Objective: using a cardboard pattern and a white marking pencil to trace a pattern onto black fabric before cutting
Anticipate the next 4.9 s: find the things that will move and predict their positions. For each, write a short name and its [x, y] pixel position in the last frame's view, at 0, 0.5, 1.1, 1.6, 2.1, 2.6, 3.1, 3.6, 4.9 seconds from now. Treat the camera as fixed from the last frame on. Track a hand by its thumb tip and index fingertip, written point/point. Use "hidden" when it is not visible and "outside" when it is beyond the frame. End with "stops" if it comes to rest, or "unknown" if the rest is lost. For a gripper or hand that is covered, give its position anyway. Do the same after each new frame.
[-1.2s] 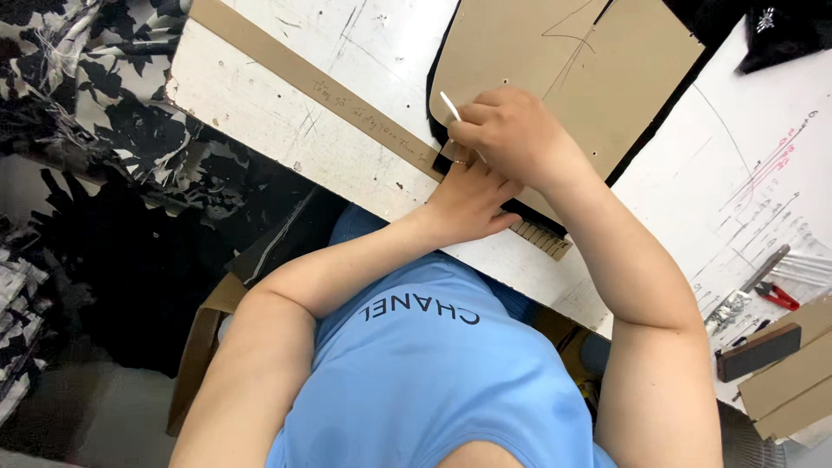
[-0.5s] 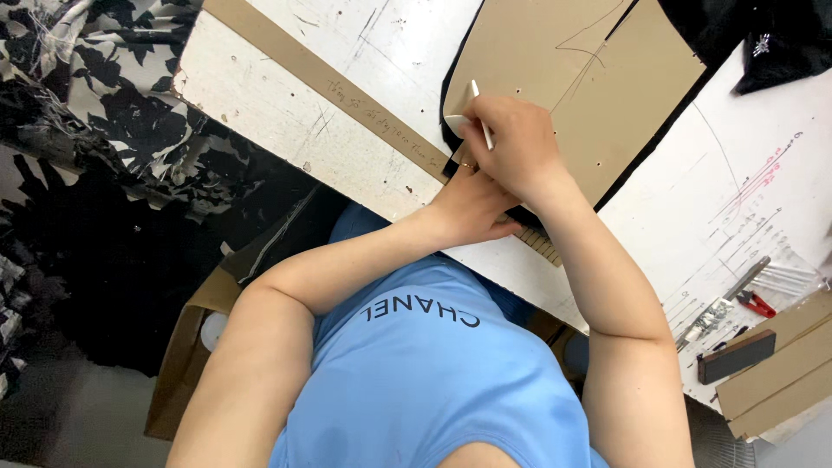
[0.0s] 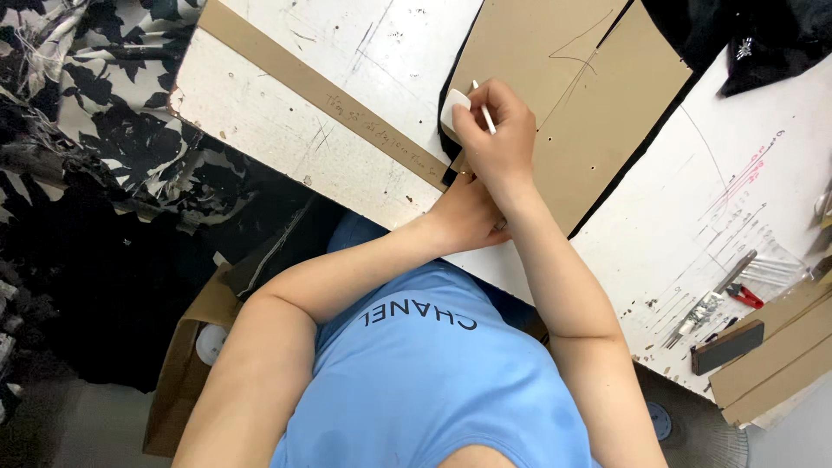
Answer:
tan cardboard pattern piece: [566, 101] [566, 101] [566, 101] [566, 101] [566, 101] [566, 101] [632, 135] [810, 207] outside
white marking pencil: [484, 107] [495, 74] [500, 54] [608, 10] [738, 191] [724, 131] [749, 178] hidden [720, 5]
white square tailor's chalk: [455, 108] [466, 72] [473, 48] outside [726, 173] [729, 181] stops
left hand: [518, 225]/[515, 194] [512, 223]/[536, 176] [509, 217]/[522, 189] [518, 229]/[511, 200] [526, 228]/[527, 195] [528, 229]/[530, 195] [519, 217]/[531, 202] [507, 138]/[514, 136] [550, 34]/[583, 10]
right hand: [465, 111]/[479, 118] [476, 74]/[485, 87] [482, 52]/[492, 61] outside/[596, 16] [733, 181]/[738, 185] [722, 137]/[743, 133] [703, 160]/[720, 152] [790, 250]/[801, 249] [702, 3]/[698, 10]

